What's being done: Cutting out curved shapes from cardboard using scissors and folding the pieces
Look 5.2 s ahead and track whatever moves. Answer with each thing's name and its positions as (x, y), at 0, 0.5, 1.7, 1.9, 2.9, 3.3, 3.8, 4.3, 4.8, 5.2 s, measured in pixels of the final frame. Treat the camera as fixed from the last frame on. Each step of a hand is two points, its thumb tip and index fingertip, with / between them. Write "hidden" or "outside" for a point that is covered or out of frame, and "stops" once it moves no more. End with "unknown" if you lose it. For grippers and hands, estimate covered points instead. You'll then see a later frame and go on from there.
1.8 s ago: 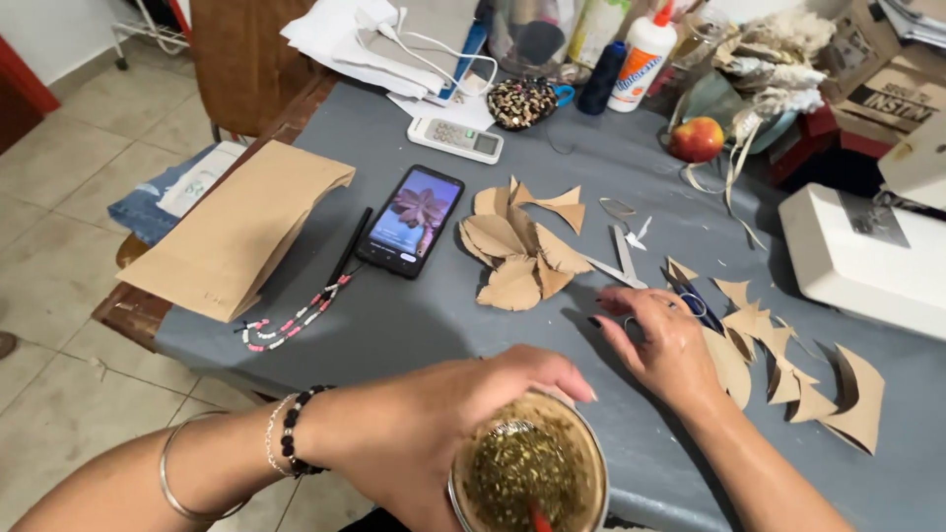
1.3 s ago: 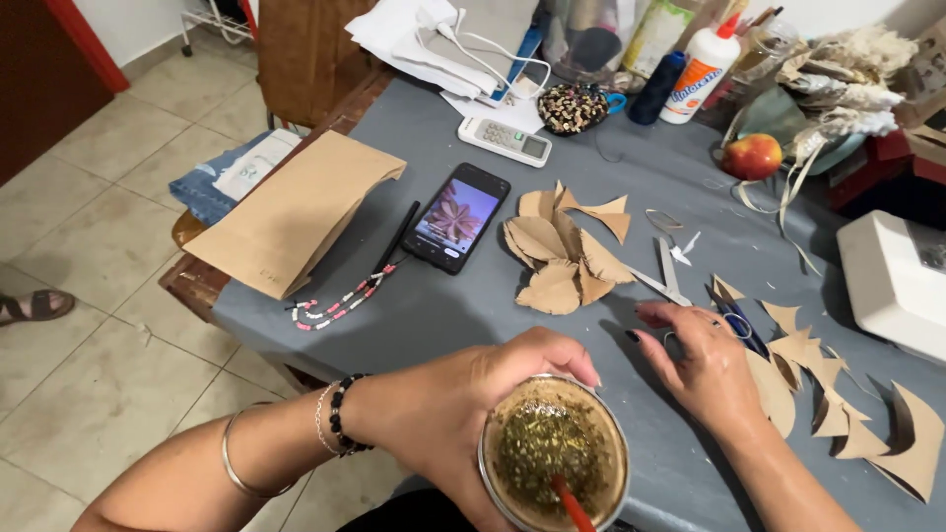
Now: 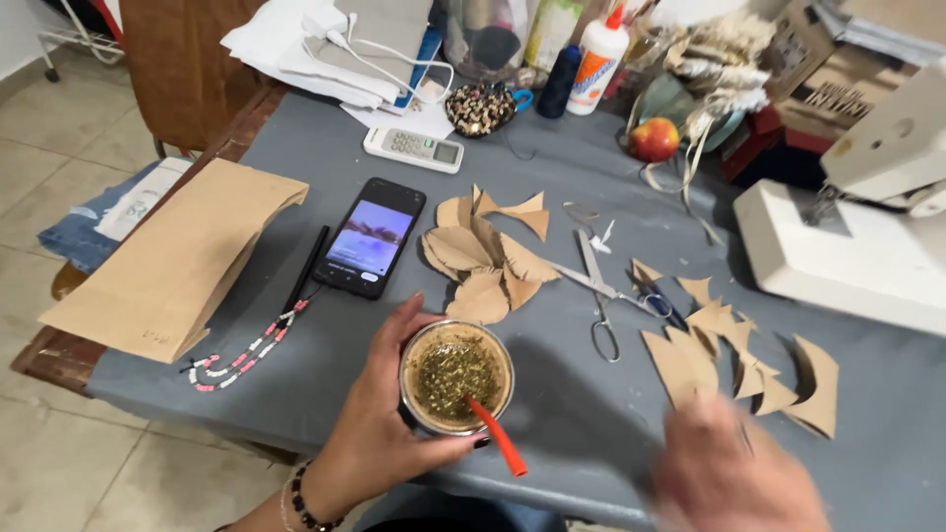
mate cup with red straw: (457, 380) (454, 374) (472, 406) (487, 450) (514, 491) (499, 495) (490, 494) (510, 491) (525, 489) (523, 487)
left hand: (478, 439)/(419, 300) (476, 441)/(415, 289) (476, 494)/(424, 328) outside/(439, 361) outside/(476, 410) outside/(454, 414) outside/(443, 415) outside/(474, 418) outside/(488, 416) outside/(484, 413)
right hand: (687, 456)/(674, 466) (719, 517)/outside (612, 345)/(613, 313) (606, 347)/(607, 324) (629, 324)/(664, 329) (593, 338)/(636, 367) (590, 342)/(631, 366) (588, 338)/(628, 363) (590, 343)/(630, 367) (591, 346)/(632, 370)

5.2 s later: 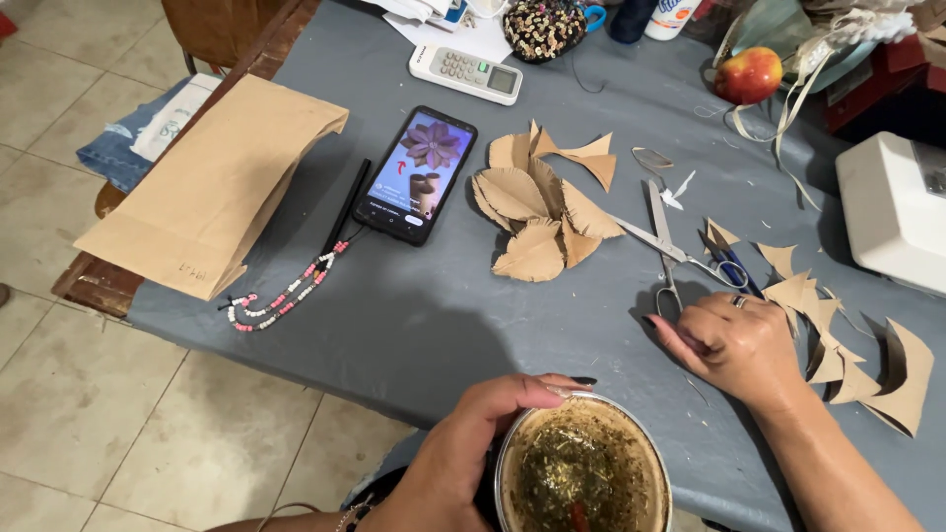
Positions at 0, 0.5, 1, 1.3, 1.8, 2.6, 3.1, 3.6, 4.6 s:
mate cup with red straw: (582, 473) (568, 468) (417, 176) outside (328, 27) stops
black smartphone with beaded strap: (415, 174) (415, 174) (415, 174) (415, 174) (415, 174) (421, 169) (406, 148) stops
folded cardboard leaf shape: hidden hidden hidden hidden hidden hidden (776, 350) (776, 350) (708, 244)
left hand: outside/(552, 396) outside/(532, 391) (452, 260)/(360, 83) (374, 26)/outside (363, 60)/outside (426, 241)/(416, 109) (567, 247)/(598, 187) (600, 272)/(628, 241) (686, 282)/(705, 234)
right hand: (653, 316)/(699, 346) (655, 317)/(699, 347) (648, 322)/(700, 350) (653, 320)/(699, 349) (646, 320)/(692, 344) (650, 323)/(692, 345) (872, 267)/(874, 259) (838, 335)/(839, 335) (732, 279)/(738, 236)

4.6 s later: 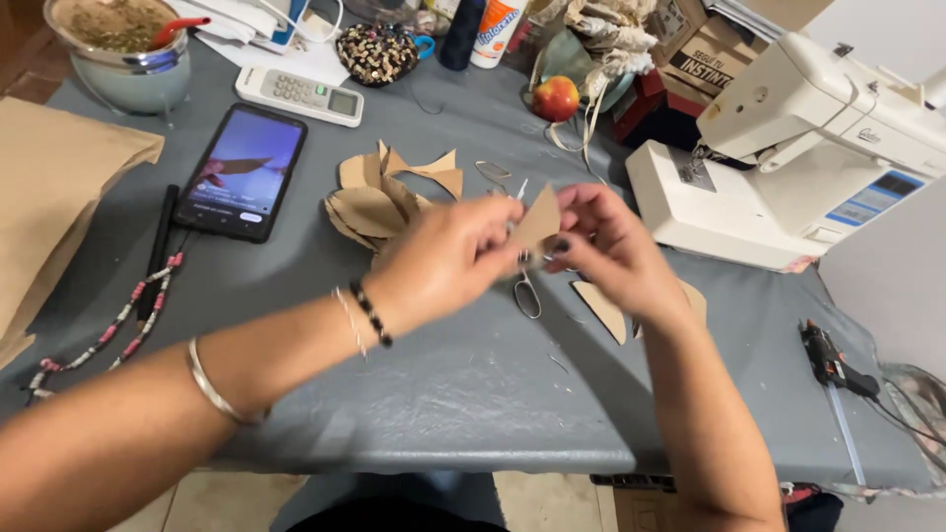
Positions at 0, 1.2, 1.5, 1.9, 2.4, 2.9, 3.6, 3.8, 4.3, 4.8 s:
metal scissors: (522, 266) (566, 243) (578, 184) (573, 207) (601, 217) (576, 222) (589, 231) (524, 245) (457, 269) (451, 265)
folded cardboard leaf shape: (537, 222) (449, 174) (479, 238) (472, 261) (472, 252) (492, 293) (450, 159) (431, 140) (466, 199) (475, 204)
left hand: (519, 250)/(526, 207) (458, 205)/(452, 147) (467, 256)/(476, 220) (476, 267)/(477, 221) (477, 246)/(471, 245) (450, 288)/(473, 293) (411, 194)/(446, 130) (397, 156)/(435, 115) (439, 200)/(468, 179) (451, 206)/(475, 187)
right hand: (553, 244)/(553, 209) (564, 262)/(569, 253) (550, 245)/(538, 227) (513, 261)/(517, 256) (521, 260)/(525, 258) (519, 273)/(526, 269) (512, 290)/(518, 273) (511, 300)/(515, 301) (450, 339)/(473, 315) (447, 340)/(469, 318)

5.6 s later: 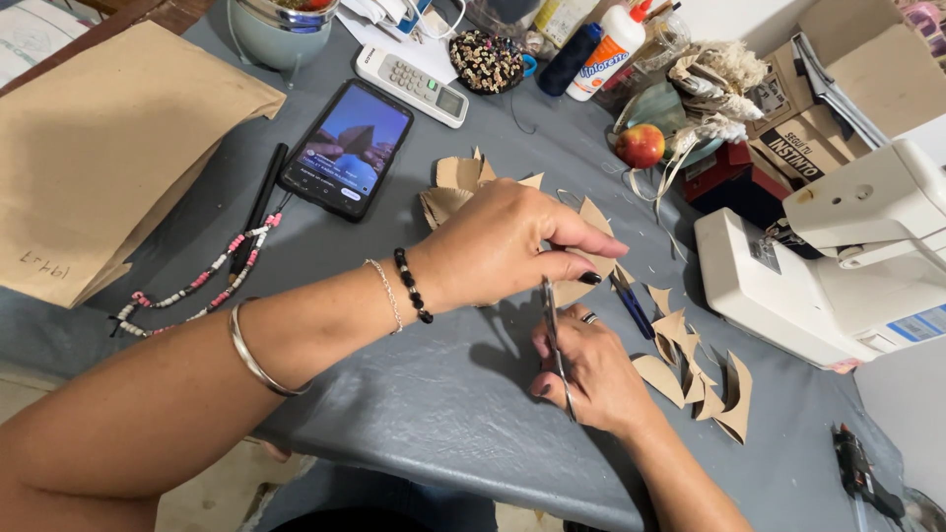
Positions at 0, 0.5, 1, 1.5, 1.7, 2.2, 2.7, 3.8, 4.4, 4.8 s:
right hand: (541, 385)/(548, 361) (538, 383)/(543, 368) (552, 394)/(551, 378) (542, 384)/(551, 378) (547, 390)/(549, 377) (543, 386)/(554, 378) (541, 386)/(548, 373) (554, 400)/(557, 387) (551, 399)/(549, 379) (543, 391)/(549, 378)

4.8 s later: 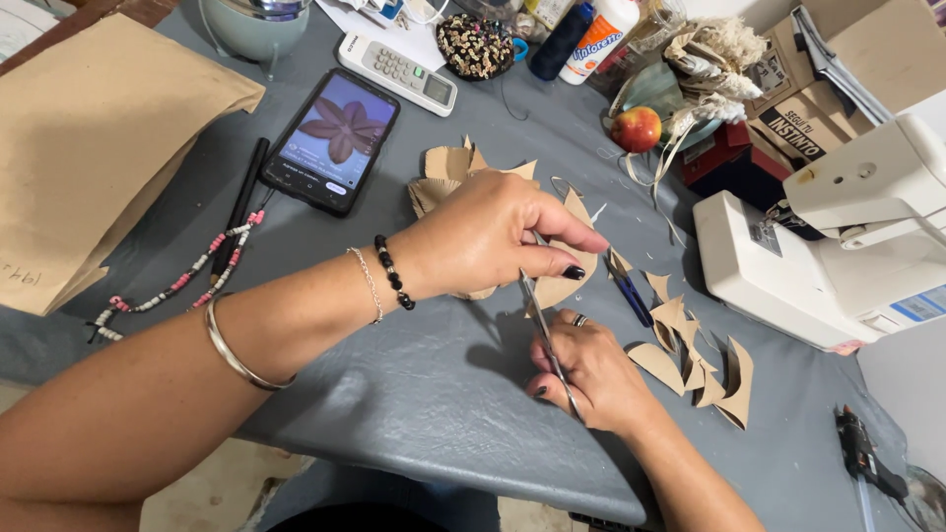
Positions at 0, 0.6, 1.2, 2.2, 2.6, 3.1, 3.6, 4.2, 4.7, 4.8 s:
right hand: (539, 385)/(546, 372) (555, 396)/(556, 382) (557, 397)/(555, 379) (547, 388)/(553, 373) (539, 397)/(554, 379) (546, 404)/(561, 380) (539, 397)/(555, 376) (534, 393)/(554, 377) (548, 406)/(561, 381) (546, 405)/(560, 380)

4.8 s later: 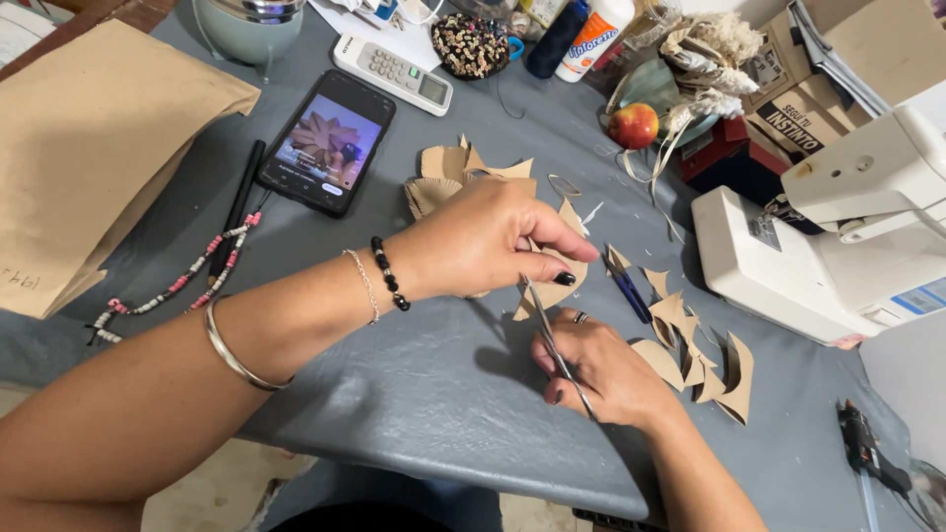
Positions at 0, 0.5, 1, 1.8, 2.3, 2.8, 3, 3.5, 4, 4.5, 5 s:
metal scissors: (541, 312) (538, 312) (538, 312) (541, 311) (548, 313) (542, 314) (541, 314) (540, 311) (567, 317) (640, 279) (699, 294)
folded cardboard leaf shape: (556, 263) (556, 259) (555, 262) (556, 259) (558, 259) (557, 264) (558, 264) (559, 262) (561, 203) (557, 286) (615, 264)
left hand: (568, 266)/(592, 247) (568, 262)/(591, 241) (568, 268)/(591, 243) (566, 262)/(590, 246) (569, 263)/(594, 246) (571, 266)/(593, 246) (569, 268)/(596, 249) (568, 269)/(595, 252) (558, 206)/(596, 191) (567, 294)/(593, 223) (557, 292)/(550, 305)
right hand: (544, 402)/(558, 377) (536, 392)/(556, 374) (533, 387)/(555, 376) (546, 403)/(561, 380) (553, 404)/(570, 383) (545, 401)/(563, 378) (544, 401)/(561, 377) (537, 386)/(557, 372) (594, 394)/(578, 378) (562, 321)/(566, 317) (605, 290)/(615, 297)

